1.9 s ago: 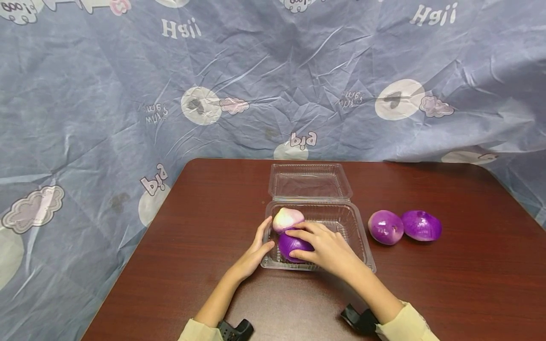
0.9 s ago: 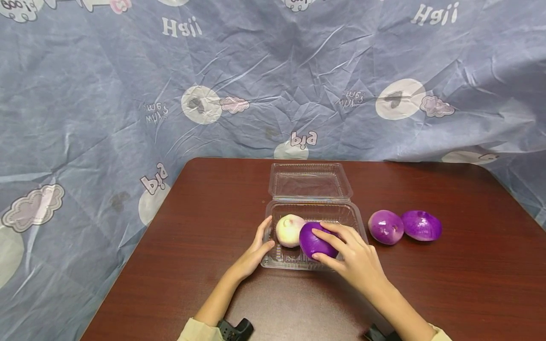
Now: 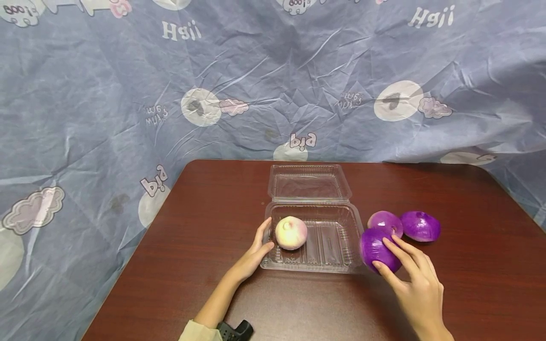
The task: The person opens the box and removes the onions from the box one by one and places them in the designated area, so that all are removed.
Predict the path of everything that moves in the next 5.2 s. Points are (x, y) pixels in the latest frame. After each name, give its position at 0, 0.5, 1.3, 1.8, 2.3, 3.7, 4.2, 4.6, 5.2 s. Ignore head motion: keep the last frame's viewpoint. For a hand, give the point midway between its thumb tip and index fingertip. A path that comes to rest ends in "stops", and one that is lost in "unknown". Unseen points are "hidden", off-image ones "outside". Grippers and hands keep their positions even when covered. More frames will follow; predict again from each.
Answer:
deep purple onion: (381, 251) (403, 255) (396, 260) (394, 260) stops
right hand: (386, 255) (410, 253) (400, 254) (397, 252) (400, 248) (302, 222) (296, 223) (292, 230) (291, 233)

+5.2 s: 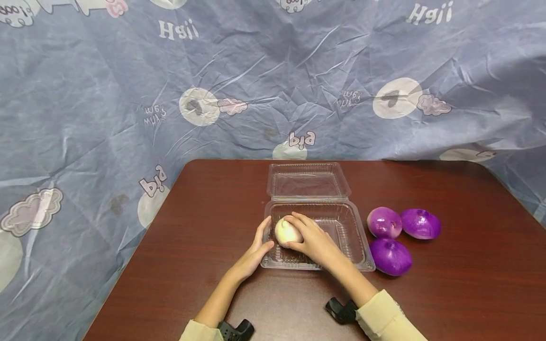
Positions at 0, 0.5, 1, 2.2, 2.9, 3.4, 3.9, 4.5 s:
pinkish white onion: (290, 232) (293, 231) (300, 225) (329, 227) (360, 233) (391, 238) (420, 243) (427, 249)
right hand: (291, 232) (295, 231) (301, 225) (334, 230) (367, 237) (400, 241) (429, 243) (436, 245)

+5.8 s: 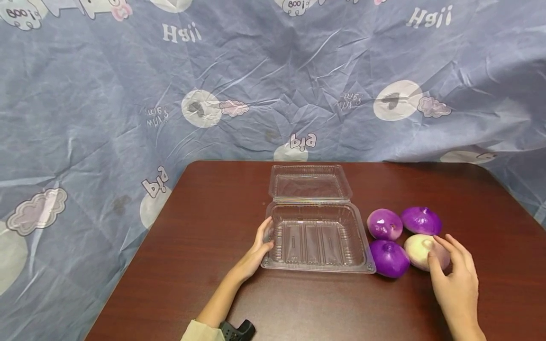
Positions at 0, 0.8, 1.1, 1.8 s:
right hand: (440, 245) (418, 201) (404, 195) (395, 201)

